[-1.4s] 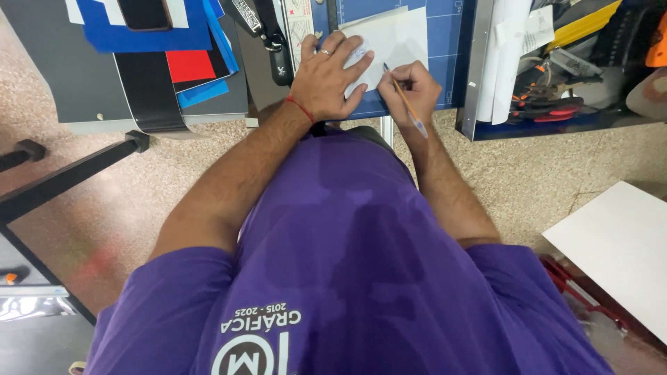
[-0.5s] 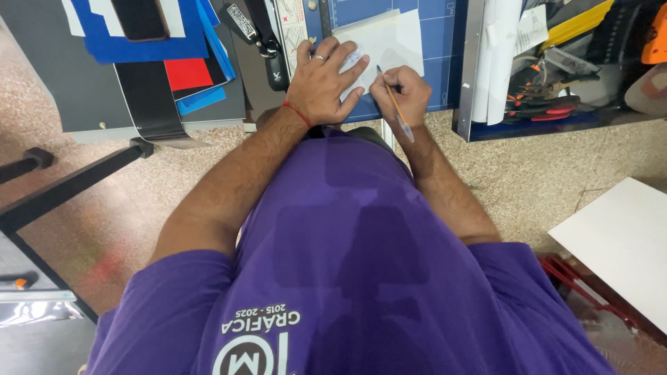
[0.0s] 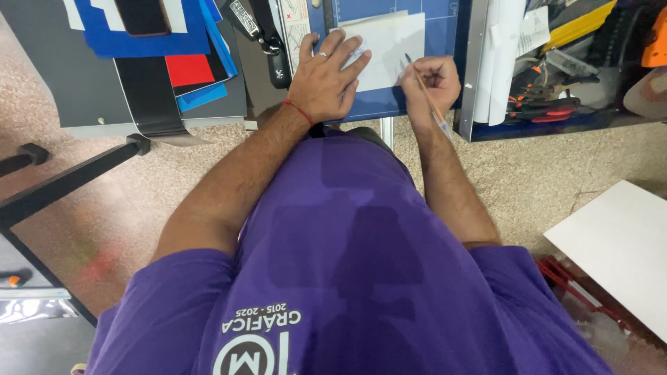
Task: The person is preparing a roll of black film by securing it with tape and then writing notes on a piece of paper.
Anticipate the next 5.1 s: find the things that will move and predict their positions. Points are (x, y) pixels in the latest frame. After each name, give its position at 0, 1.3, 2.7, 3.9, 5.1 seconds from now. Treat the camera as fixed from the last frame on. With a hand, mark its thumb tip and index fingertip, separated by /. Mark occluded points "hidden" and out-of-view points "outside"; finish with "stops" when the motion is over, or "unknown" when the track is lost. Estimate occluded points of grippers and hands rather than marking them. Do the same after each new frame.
orange ballpoint pen: (428, 95) (437, 71) (437, 89) (398, 107) (430, 139)
right hand: (409, 67)/(417, 69) (396, 63)/(396, 64) (406, 66)/(416, 66) (381, 81)/(390, 94) (409, 110)/(417, 114)

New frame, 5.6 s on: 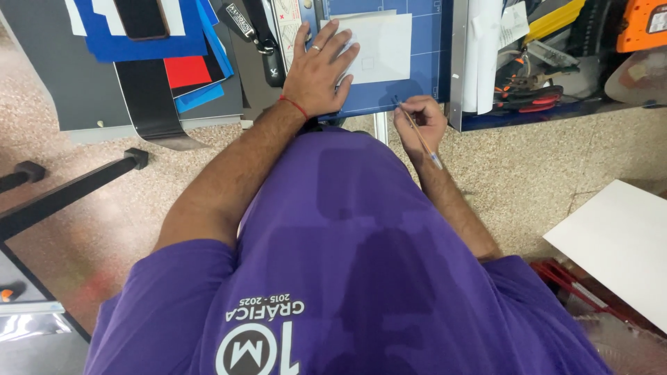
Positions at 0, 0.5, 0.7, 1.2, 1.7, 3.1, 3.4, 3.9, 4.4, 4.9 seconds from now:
orange ballpoint pen: (418, 132) (416, 134) (415, 134) (396, 97) (386, 99) (394, 93) (398, 92) (422, 90) (425, 63) (424, 65)
right hand: (396, 108)/(403, 110) (394, 109)/(400, 111) (391, 105)/(396, 108) (376, 71)/(382, 78) (367, 75)/(375, 87) (377, 69)/(383, 80) (384, 69)/(389, 79) (399, 67)/(403, 64) (391, 62)/(390, 60) (389, 66)/(387, 65)

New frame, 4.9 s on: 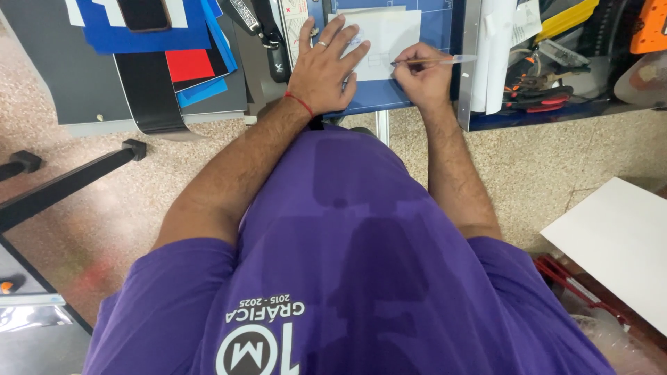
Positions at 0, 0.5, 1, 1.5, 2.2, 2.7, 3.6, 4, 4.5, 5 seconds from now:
orange ballpoint pen: (434, 60) (414, 94) (406, 94) (412, 92) (409, 89) (419, 82) (419, 82) (417, 94) (412, 94) (413, 89)
right hand: (397, 60)/(396, 60) (391, 69)/(394, 73) (387, 69)/(391, 77) (394, 65)/(398, 75) (392, 63)/(396, 70) (397, 57)/(404, 65) (403, 55)/(410, 66) (397, 68)/(403, 76) stops

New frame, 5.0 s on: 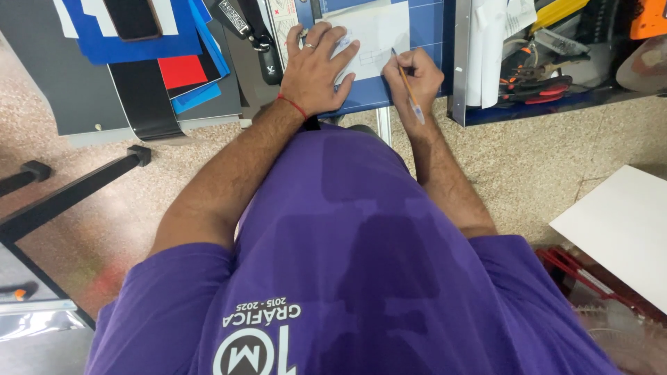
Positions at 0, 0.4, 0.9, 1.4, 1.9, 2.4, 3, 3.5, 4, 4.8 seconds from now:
right hand: (393, 58)/(401, 74) (389, 70)/(396, 79) (394, 68)/(406, 82) (401, 59)/(408, 70) (394, 58)/(401, 69) (402, 57)/(409, 69) (399, 62)/(407, 75) (403, 61)/(408, 72) (398, 68)/(407, 83) (369, 66)/(378, 67)

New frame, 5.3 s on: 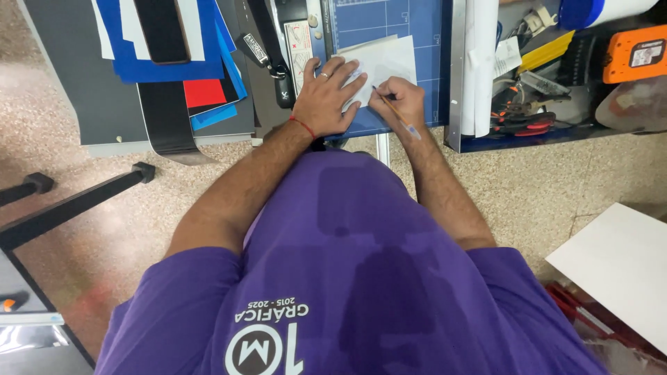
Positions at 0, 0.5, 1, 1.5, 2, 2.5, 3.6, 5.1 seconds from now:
orange ballpoint pen: (397, 112) (397, 113) (397, 112) (398, 114) (402, 135) (399, 115) (409, 114) (404, 112)
right hand: (371, 93)/(380, 99) (373, 93)/(385, 100) (374, 92)/(385, 99) (379, 91)/(389, 100) (382, 107)/(388, 110) (379, 91)/(388, 99) (387, 90)/(396, 95) (383, 89)/(396, 98)

